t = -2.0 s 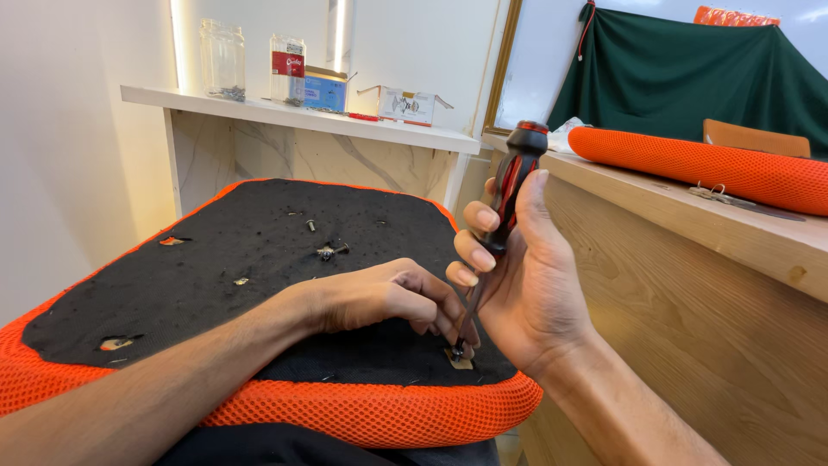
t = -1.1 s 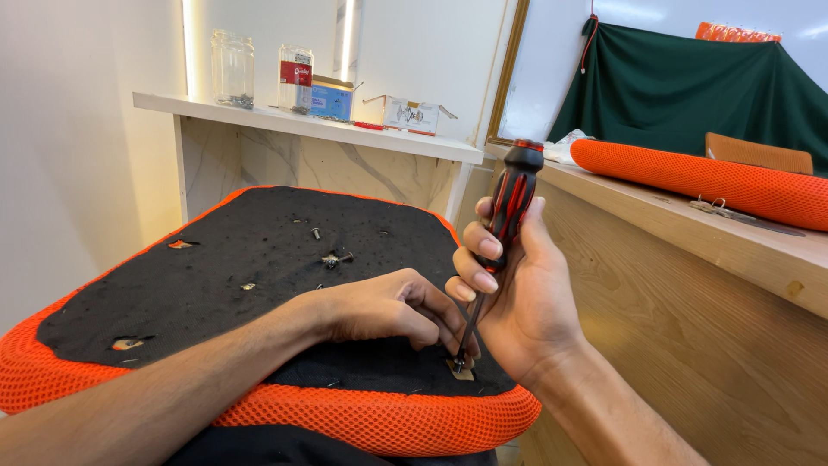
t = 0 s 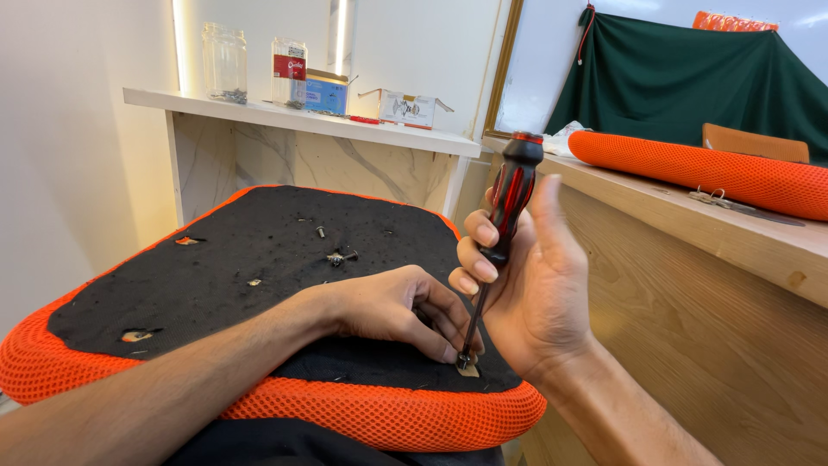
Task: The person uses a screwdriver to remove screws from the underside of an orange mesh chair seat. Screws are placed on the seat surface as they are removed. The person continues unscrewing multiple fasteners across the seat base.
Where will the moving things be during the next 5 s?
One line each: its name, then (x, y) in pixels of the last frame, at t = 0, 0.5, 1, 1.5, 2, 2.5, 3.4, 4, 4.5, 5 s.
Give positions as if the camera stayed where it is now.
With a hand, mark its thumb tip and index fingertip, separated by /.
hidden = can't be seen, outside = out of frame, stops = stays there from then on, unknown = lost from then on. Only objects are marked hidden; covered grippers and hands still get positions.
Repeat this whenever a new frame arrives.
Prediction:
left hand: (445, 360)/(471, 348) (450, 368)/(476, 353) (460, 366)/(472, 350) (460, 364)/(471, 352) (450, 363)/(470, 352) (423, 344)/(471, 342) (445, 366)/(473, 351) (445, 366)/(471, 349) (457, 370)/(473, 355) (456, 370)/(468, 359)
right hand: (563, 180)/(495, 206) (549, 185)/(479, 199) (553, 173)/(485, 197) (557, 182)/(500, 208) (558, 180)/(485, 204) (575, 176)/(495, 194) (550, 166)/(489, 197) (547, 174)/(474, 196) (552, 175)/(477, 199) (544, 179)/(482, 195)

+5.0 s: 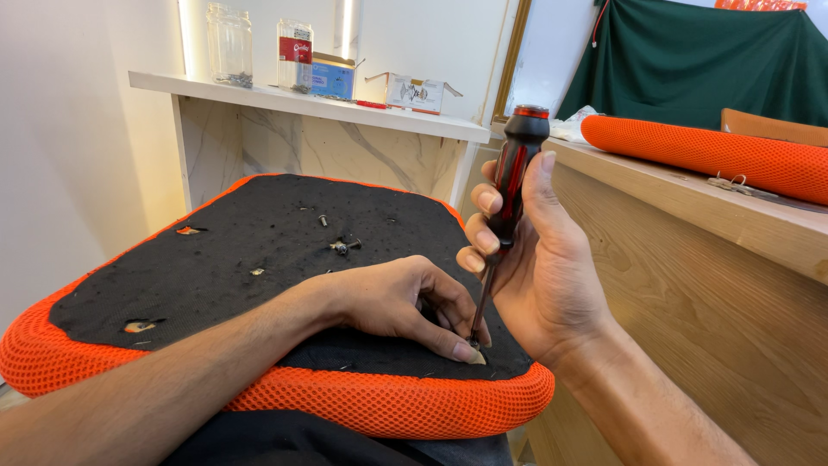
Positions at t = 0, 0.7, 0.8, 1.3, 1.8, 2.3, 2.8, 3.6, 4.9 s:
left hand: (464, 358)/(476, 347) (465, 359)/(480, 346) (463, 357)/(479, 346) (464, 358)/(478, 347) (463, 356)/(477, 345) (463, 359)/(480, 346) (441, 344)/(490, 325) (434, 340)/(482, 326) (436, 340)/(481, 334)
right hand: (558, 159)/(493, 177) (568, 154)/(492, 178) (568, 154)/(495, 177) (560, 158)/(496, 179) (563, 146)/(495, 178) (574, 158)/(503, 183) (576, 158)/(505, 183) stops

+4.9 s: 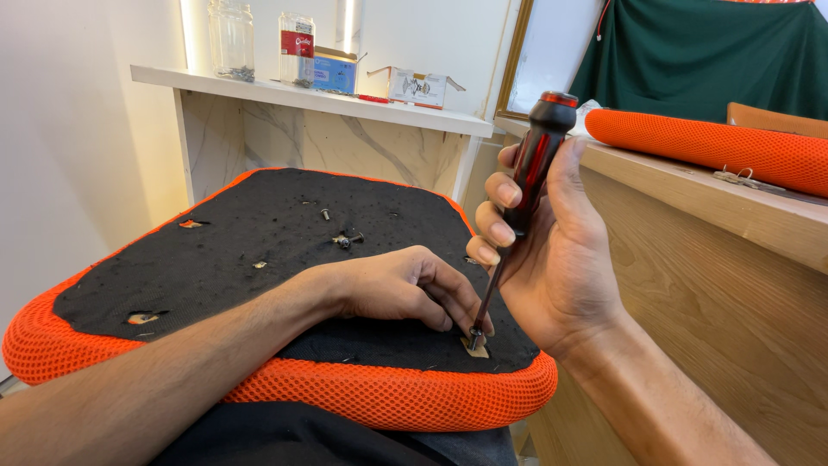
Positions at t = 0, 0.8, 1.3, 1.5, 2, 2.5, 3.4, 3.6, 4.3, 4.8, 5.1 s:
red and black screwdriver: (528, 188) (538, 191) (532, 190) (539, 190) (515, 187) (502, 186) (511, 186) (506, 185) (504, 183) (516, 185) (519, 186)
right hand: (591, 146)/(512, 170) (599, 128)/(511, 159) (587, 152)/(519, 173) (590, 132)/(515, 165) (563, 159)/(500, 179) (543, 148)/(475, 181) (554, 153)/(489, 181) (550, 159)/(495, 182) (548, 158)/(488, 183) (564, 156)/(494, 179) (569, 156)/(497, 178)

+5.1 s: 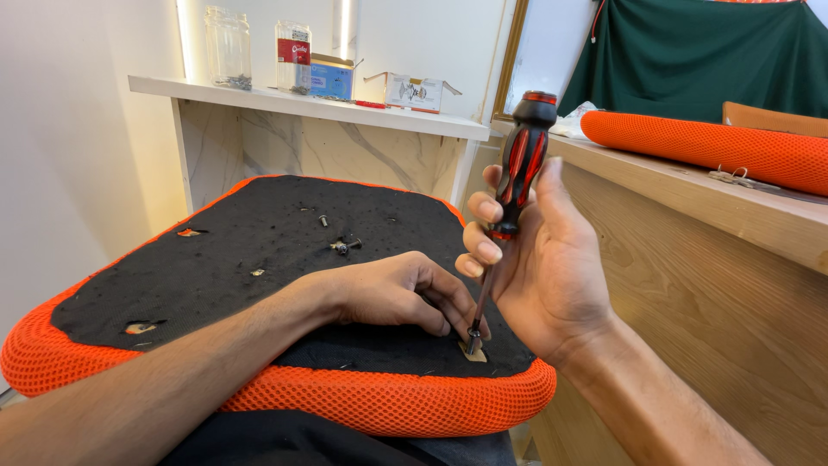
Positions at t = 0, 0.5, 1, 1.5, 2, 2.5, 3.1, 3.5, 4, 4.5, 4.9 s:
left hand: (437, 335)/(479, 332) (464, 344)/(479, 343) (466, 344)/(470, 347) (467, 342)/(462, 349) (468, 345)/(466, 350) (466, 347)/(477, 344) (462, 349)/(477, 341) (461, 350)/(467, 348) (460, 349)/(462, 348) (462, 348)/(478, 342) (459, 348)/(472, 343)
right hand: (561, 160)/(491, 183) (562, 159)/(498, 182) (563, 158)/(490, 177) (553, 158)/(491, 176) (572, 151)/(495, 180) (561, 151)/(495, 185) (529, 158)/(485, 180) (550, 159)/(489, 183) (563, 163)/(494, 186) (550, 144)/(487, 178) (552, 158)/(496, 181)

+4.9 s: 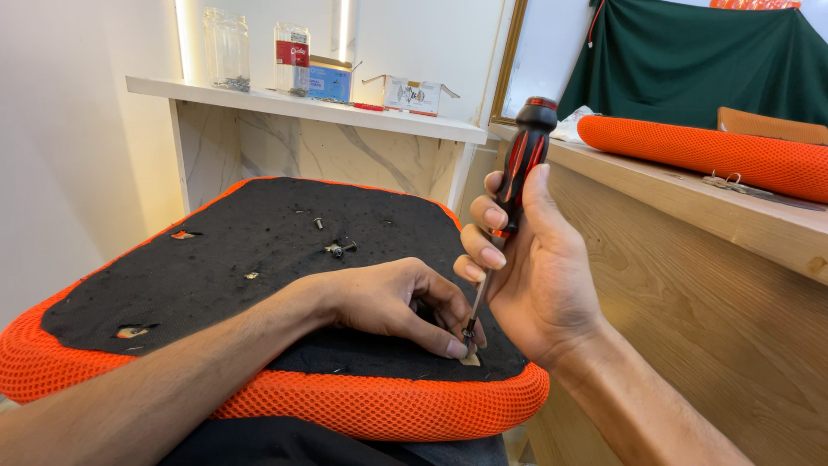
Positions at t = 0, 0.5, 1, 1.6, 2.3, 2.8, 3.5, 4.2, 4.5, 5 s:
left hand: (456, 354)/(469, 348) (449, 355)/(465, 349) (443, 353)/(474, 342) (463, 353)/(470, 348) (463, 359)/(465, 354) (467, 358)/(461, 353) (470, 353)/(458, 352) stops
right hand: (549, 163)/(494, 186) (551, 167)/(490, 186) (557, 161)/(493, 181) (566, 155)/(494, 179) (569, 163)/(488, 189) (561, 153)/(497, 186) (555, 156)/(494, 188) (566, 162)/(497, 189) (565, 161)/(496, 188) (560, 152)/(499, 181)

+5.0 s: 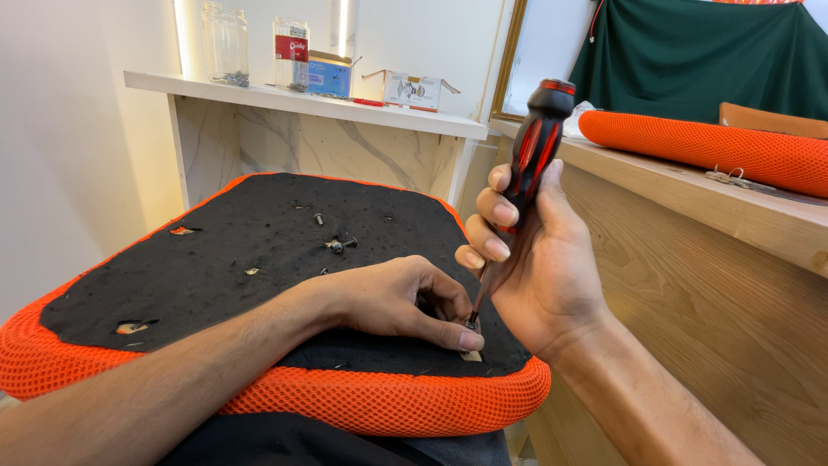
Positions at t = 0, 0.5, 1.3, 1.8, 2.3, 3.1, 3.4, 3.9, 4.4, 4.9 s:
right hand: (564, 148)/(502, 177) (564, 156)/(510, 188) (562, 142)/(500, 177) (568, 152)/(505, 176) (578, 149)/(502, 180) (566, 151)/(500, 176) (566, 153)/(500, 177) (583, 152)/(509, 183) (561, 145)/(502, 173) (576, 151)/(505, 178)

